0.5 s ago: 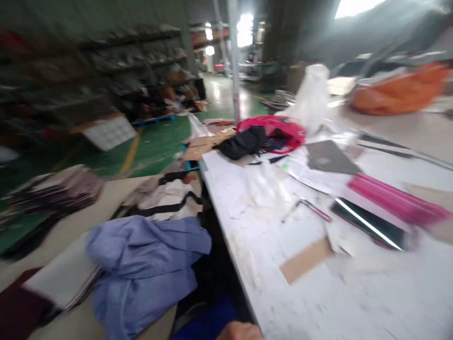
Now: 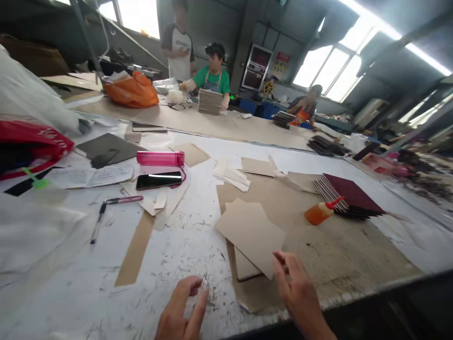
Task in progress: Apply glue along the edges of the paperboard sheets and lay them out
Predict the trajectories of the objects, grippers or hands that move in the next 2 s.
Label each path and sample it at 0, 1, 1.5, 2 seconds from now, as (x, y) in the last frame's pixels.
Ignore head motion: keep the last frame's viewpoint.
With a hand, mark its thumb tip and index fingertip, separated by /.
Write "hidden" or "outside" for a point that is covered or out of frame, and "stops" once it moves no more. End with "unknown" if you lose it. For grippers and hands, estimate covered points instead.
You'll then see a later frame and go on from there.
grey paperboard sheet: (251, 236) (267, 239) (261, 235) (256, 229)
right hand: (275, 265)/(273, 256) (294, 208)/(297, 217) (289, 221)/(285, 228) unknown

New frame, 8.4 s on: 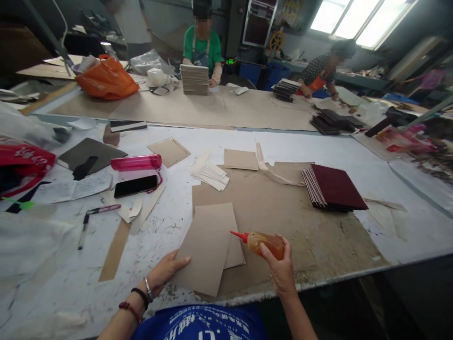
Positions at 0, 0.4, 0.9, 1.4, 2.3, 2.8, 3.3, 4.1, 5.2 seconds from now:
grey paperboard sheet: (203, 253) (203, 252) (204, 253) (203, 253) (201, 252) (198, 253) (198, 253) (197, 251) (193, 248)
glue bottle with red nozzle: (265, 245) (258, 235) (258, 234) (256, 239) (256, 236) (249, 260) (245, 281) (255, 232) (250, 224)
left hand: (194, 256)/(196, 251) (194, 254)/(196, 252) (195, 254)/(195, 252) (193, 253)/(194, 252) (193, 253)/(193, 252) (193, 253)/(192, 251) (192, 253)/(192, 250) (187, 252)/(189, 246) (180, 244)/(183, 241)
right hand: (263, 245)/(277, 236) (256, 236)/(269, 224) (256, 236)/(268, 223) (254, 240)/(265, 225) (254, 237)/(265, 222) (248, 263)/(257, 245) (243, 285)/(252, 261) (254, 229)/(264, 222) (248, 224)/(260, 213)

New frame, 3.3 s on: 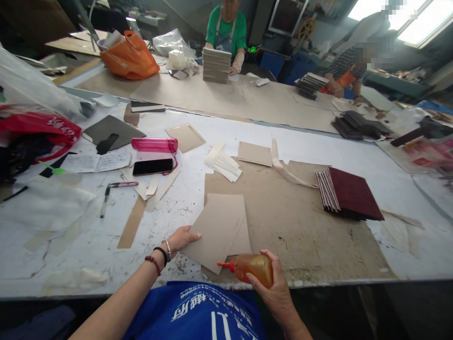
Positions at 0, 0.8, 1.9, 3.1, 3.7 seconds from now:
grey paperboard sheet: (211, 236) (210, 234) (206, 233) (184, 208) (186, 207)
glue bottle with red nozzle: (253, 269) (267, 225) (263, 218) (255, 227) (254, 241)
left hand: (204, 236)/(203, 234) (201, 234)/(201, 229) (194, 226)/(196, 224) (203, 227)/(201, 231) (206, 226)/(203, 230)
right hand: (251, 272)/(262, 252) (268, 222)/(277, 217) (261, 217)/(273, 208) (255, 225)/(266, 218) (254, 239)/(264, 227)

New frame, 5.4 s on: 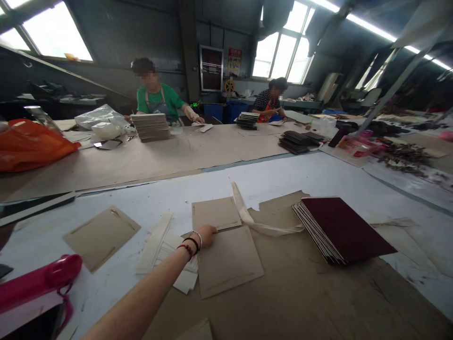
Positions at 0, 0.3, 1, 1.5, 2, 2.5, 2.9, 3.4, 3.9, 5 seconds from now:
grey paperboard sheet: (195, 332) (195, 332) (195, 332) (195, 332) (195, 332) (195, 332) (195, 332) (195, 332) outside outside
left hand: (220, 236)/(219, 235) (193, 265)/(196, 256) outside outside outside outside outside outside unknown

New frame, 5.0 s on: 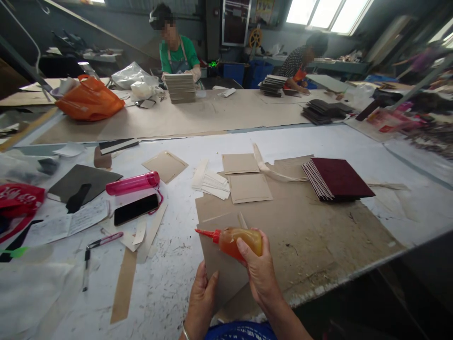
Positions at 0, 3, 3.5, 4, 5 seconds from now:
grey paperboard sheet: (225, 263) (274, 163) (282, 157) stops
glue bottle with red nozzle: (241, 243) hidden hidden (303, 240) (270, 220)
left hand: (221, 272)/(213, 260) (279, 148)/(278, 149) (269, 142)/(268, 138) (211, 249)/(201, 238) (216, 268)/(210, 247)

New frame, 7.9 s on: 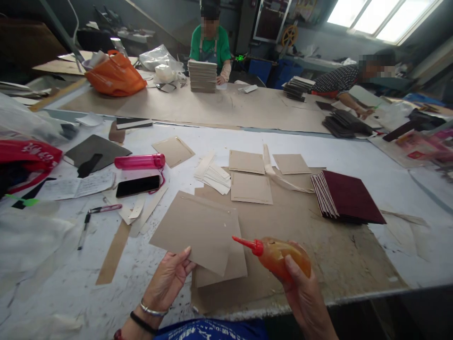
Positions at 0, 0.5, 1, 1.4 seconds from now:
grey paperboard sheet: (195, 231) (182, 226) (176, 216) (198, 243)
glue bottle with red nozzle: (285, 260) (279, 265) (276, 296) (283, 256)
left hand: (192, 250)/(187, 246) (184, 250)/(179, 249) (182, 237)/(178, 232) (190, 239)/(198, 228)
right hand: (288, 254)/(290, 243) (276, 265)/(293, 247) (279, 292)/(285, 267) (287, 254)/(295, 237)

